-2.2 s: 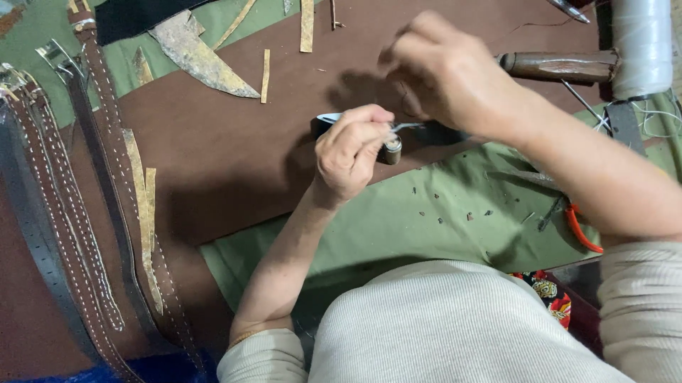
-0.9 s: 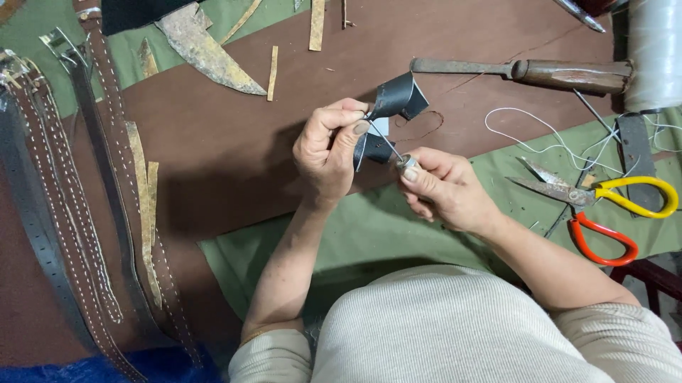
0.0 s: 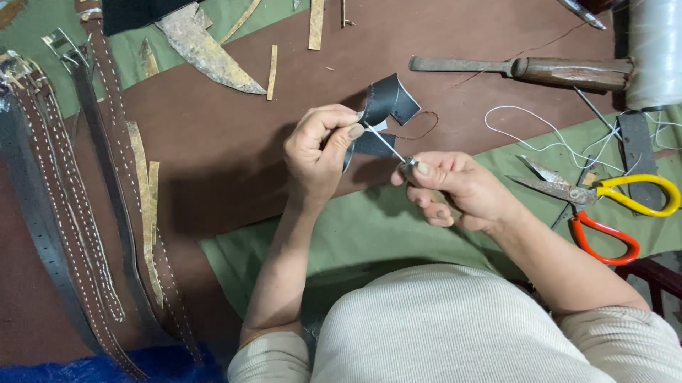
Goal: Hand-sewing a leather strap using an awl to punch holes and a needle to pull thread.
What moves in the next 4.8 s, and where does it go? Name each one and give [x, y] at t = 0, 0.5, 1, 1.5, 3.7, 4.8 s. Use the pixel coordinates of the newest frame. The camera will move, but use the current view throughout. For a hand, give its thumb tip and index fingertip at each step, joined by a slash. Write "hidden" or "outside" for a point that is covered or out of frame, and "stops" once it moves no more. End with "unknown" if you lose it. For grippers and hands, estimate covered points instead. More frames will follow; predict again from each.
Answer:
black leather strap with brown stitching: [377, 109] [373, 109] [381, 110] [361, 113] [358, 122] [353, 151]
awl with pale wooden handle: [413, 167] [416, 163] [425, 177] [421, 166] [486, 111] [486, 111]
left hand: [360, 122]/[354, 120] [350, 114]/[352, 114] [364, 126]/[365, 124] [333, 112]/[337, 111] [333, 134]/[339, 131] [359, 124]/[366, 126]
right hand: [416, 166]/[415, 184] [406, 170]/[403, 155] [418, 163]/[413, 181] [418, 172]/[409, 168] unknown

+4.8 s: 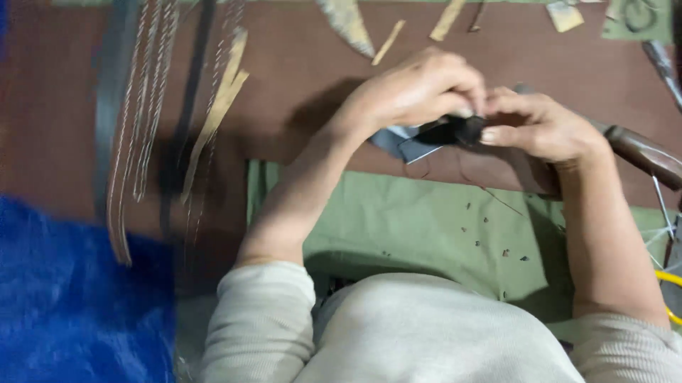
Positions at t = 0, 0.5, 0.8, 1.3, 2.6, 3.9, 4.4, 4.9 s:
black leather strap with brown stitching: [442, 133] [452, 78] [437, 83] [396, 75] [517, 72] [451, 49] [433, 61] [509, 97]
left hand: [467, 107]/[472, 111] [409, 57]/[414, 56] [384, 68]/[390, 67] [489, 83]/[501, 65] [449, 75]/[454, 76] [488, 83]/[490, 90] [489, 95]/[480, 103] [479, 102]/[479, 101]
right hand: [486, 136]/[472, 119] [517, 95]/[529, 102] [525, 85]/[515, 83] [506, 88]/[507, 73] outside [499, 73]/[499, 71] [518, 70]/[518, 67] [593, 45]/[590, 54]

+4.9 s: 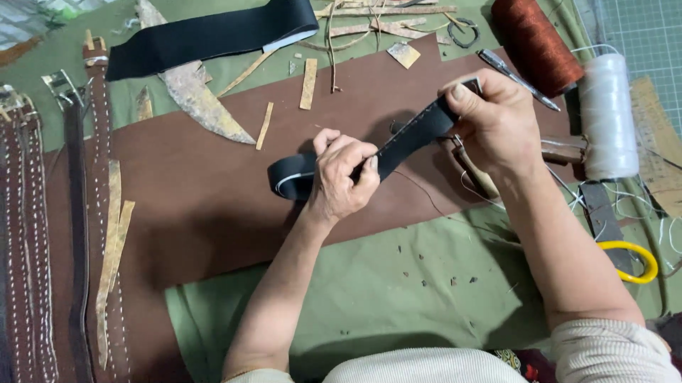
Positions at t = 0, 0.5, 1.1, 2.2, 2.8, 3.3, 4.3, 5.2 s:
black leather strap with brown stitching: [396, 149] [319, 171] [398, 155] [410, 125] [382, 161] [381, 160] [378, 153] [380, 163]
left hand: [373, 159]/[373, 158] [380, 162]/[386, 151] [387, 166]/[387, 166] [368, 147]/[369, 144] [367, 152]/[372, 153] [363, 161]/[368, 158] [362, 150]/[364, 160] [361, 153]/[365, 160]
right hand: [444, 89]/[446, 95] [378, 147]/[382, 149] [429, 106]/[430, 103] [520, 42]/[522, 47] [397, 144]/[395, 144] [396, 143]/[396, 141] [392, 158]/[409, 150] [420, 270]/[409, 254]

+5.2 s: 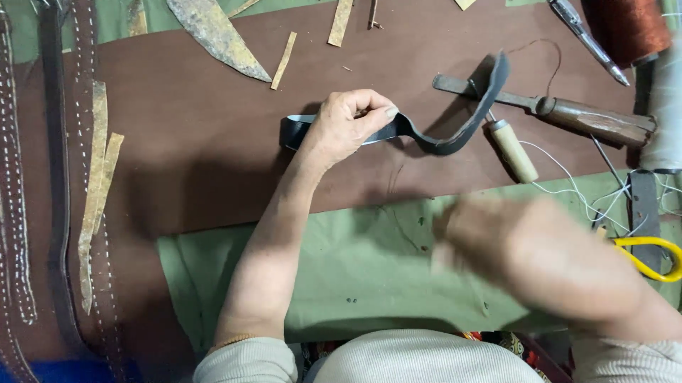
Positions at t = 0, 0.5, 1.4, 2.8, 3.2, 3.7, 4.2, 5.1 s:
black leather strap with brown stitching: [410, 128] [411, 133] [428, 130] [435, 128] stops
awl with pale wooden handle: [510, 148] hidden hidden [444, 169] [455, 161] [448, 170] stops
left hand: [390, 112]/[393, 122] [388, 129]/[397, 123] [404, 128]/[409, 135] [411, 132]/[417, 120] [413, 135]/[420, 122] [412, 133]/[419, 121] [413, 135]/[420, 122] [420, 131]/[425, 127]
right hand: [455, 260]/[444, 240] [437, 124]/[437, 127] [479, 109]/[484, 95] [441, 176]/[434, 144] [451, 168]/[446, 140] [446, 175]/[437, 151] stops

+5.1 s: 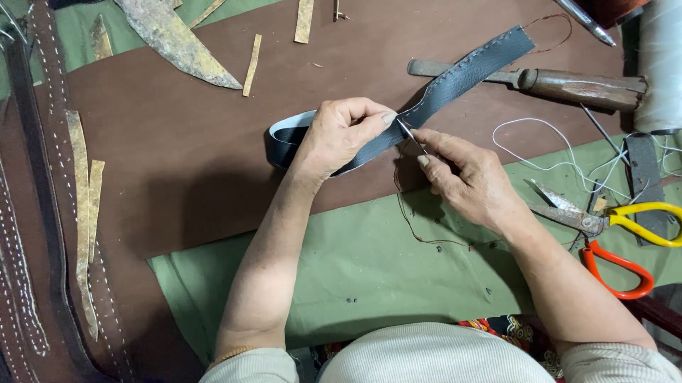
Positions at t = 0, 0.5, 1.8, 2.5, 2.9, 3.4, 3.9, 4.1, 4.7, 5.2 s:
black leather strap with brown stitching: [410, 117] [401, 101] [425, 116] [429, 120] [440, 120] [435, 137] [444, 143] [449, 140] [453, 145] [455, 145]
awl with pale wooden handle: [426, 153] [415, 153] [440, 137] hidden hidden hidden hidden hidden hidden hidden
left hand: [391, 119]/[397, 114] [381, 100]/[384, 96] [421, 102]/[424, 101] [425, 102]/[429, 104] [420, 112]/[428, 114] [426, 119]/[429, 123] [437, 137]/[439, 124] [440, 137]/[444, 124] [444, 141]/[449, 131] [447, 142]/[448, 132]
right hand: [424, 160]/[416, 137] [421, 161]/[409, 150] [428, 127]/[422, 117] [428, 127]/[424, 119] [467, 123]/[469, 113] [463, 99]/[426, 76] [466, 110]/[454, 115] [469, 113]/[457, 116] [472, 121]/[451, 122] [470, 128]/[450, 126]

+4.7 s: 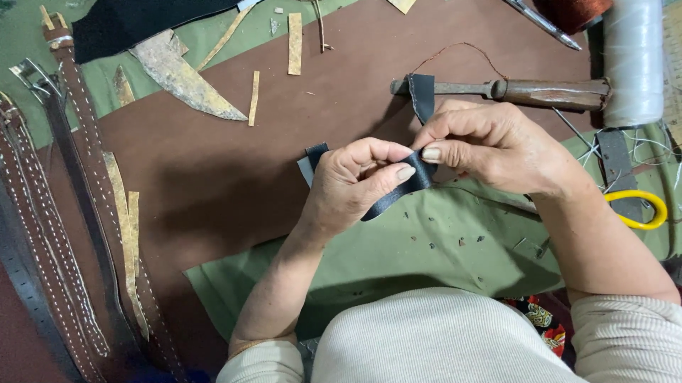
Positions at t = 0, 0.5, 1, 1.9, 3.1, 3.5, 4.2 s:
black leather strap with brown stitching: [416, 173] [418, 173] [417, 175] [420, 160] [422, 162] [420, 163] [417, 179]
awl with pale wooden handle: hidden hidden [413, 149] [427, 180] hidden hidden hidden
left hand: [408, 171]/[412, 161] [410, 172]/[410, 163] [408, 174]/[403, 178] [404, 169]/[406, 154] [403, 171]/[406, 166] [398, 174]/[402, 172] [404, 177]/[396, 187]
right hand: [428, 154]/[413, 154] [428, 159]/[413, 156] [424, 163]/[426, 161] [422, 173]/[426, 153] [415, 167]/[415, 171] [413, 172]/[414, 172] [432, 166]/[408, 144]

